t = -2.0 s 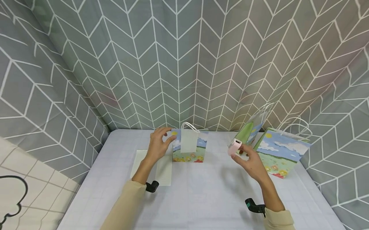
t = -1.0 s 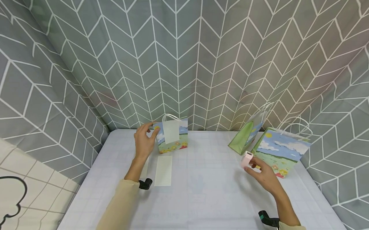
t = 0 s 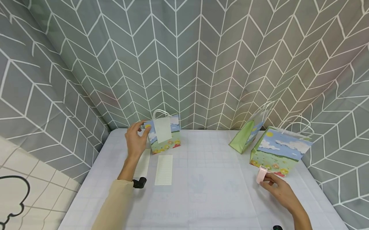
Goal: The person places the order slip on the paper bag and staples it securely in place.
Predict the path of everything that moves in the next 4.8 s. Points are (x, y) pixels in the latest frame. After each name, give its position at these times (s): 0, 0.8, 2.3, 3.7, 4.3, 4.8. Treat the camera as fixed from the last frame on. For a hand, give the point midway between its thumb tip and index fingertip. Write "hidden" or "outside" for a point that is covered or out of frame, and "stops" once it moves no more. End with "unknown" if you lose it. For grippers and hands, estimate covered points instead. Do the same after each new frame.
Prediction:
small pink stapler: (261, 175) (272, 186) (282, 190) stops
left hand: (146, 125) (144, 125) (142, 125) (135, 141) (135, 150) (149, 161)
right hand: (261, 179) (274, 189) (287, 190) (299, 174) (305, 164) (300, 157)

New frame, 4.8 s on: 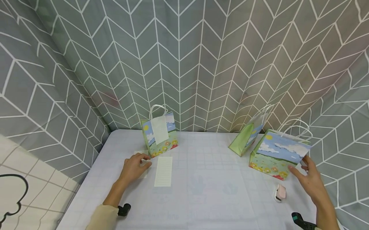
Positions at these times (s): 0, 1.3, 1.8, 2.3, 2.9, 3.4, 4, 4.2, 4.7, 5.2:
landscape-print paper bag: (280, 155) (275, 157) (274, 157) (272, 157) (270, 158) (268, 159) (265, 162) (265, 162) (258, 162) (251, 161)
white paper order slip: (164, 171) (164, 171) (164, 172) (164, 173) (168, 172) (167, 170) (168, 169) (169, 170) (169, 170) (172, 170)
left hand: (149, 162) (159, 167) (160, 169) (160, 172) (166, 164) stops
right hand: (299, 160) (292, 161) (290, 163) (289, 165) (286, 167) (285, 167) (283, 171) (282, 171) (277, 169) (269, 168)

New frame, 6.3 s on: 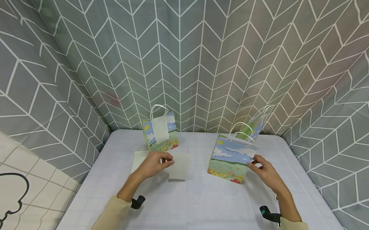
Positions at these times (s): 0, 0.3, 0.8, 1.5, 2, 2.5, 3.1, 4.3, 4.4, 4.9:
landscape-print paper bag: (232, 158) (225, 158) (216, 159) (207, 161) (201, 164) (199, 165) stops
white paper order slip: (179, 166) (184, 166) (191, 166) (197, 162) stops
left hand: (172, 165) (176, 165) (182, 165) (186, 162) (189, 161) (187, 159) (187, 159) (191, 150) stops
right hand: (248, 162) (241, 159) (231, 159) (221, 162) (217, 163) (214, 163) (212, 159) (208, 154) stops

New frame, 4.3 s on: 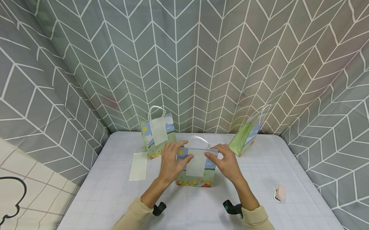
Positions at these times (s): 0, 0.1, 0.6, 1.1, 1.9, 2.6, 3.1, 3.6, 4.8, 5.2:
right hand: (206, 154) (206, 154) (206, 154) (206, 154) (206, 154) (225, 157) (252, 166) (275, 181) (281, 193) (278, 192)

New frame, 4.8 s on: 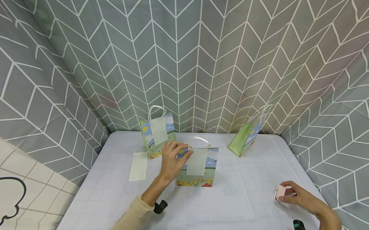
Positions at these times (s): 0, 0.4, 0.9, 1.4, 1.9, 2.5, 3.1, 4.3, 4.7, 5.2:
small pink stapler: (280, 193) (277, 193) (270, 184) (246, 164) (233, 142) (205, 134) (198, 146) stops
right hand: (282, 193) (279, 192) (269, 183) (245, 164) (231, 142) (205, 137) (196, 149) stops

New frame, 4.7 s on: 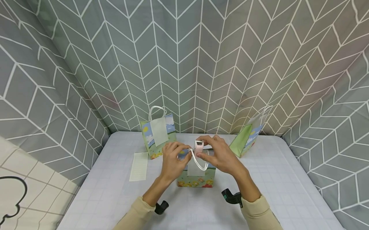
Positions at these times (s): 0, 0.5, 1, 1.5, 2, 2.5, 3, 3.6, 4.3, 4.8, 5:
small pink stapler: (198, 148) (198, 149) (198, 149) (198, 150) (198, 149) (198, 150) (198, 151) (198, 151) (199, 150) (207, 142) (216, 139)
left hand: (191, 152) (193, 154) (194, 154) (194, 155) (194, 155) (194, 155) (194, 155) (193, 155) (193, 155) (185, 157) (181, 157)
right hand: (196, 149) (195, 150) (195, 150) (196, 153) (195, 153) (196, 155) (197, 156) (197, 156) (197, 155) (206, 146) (214, 144)

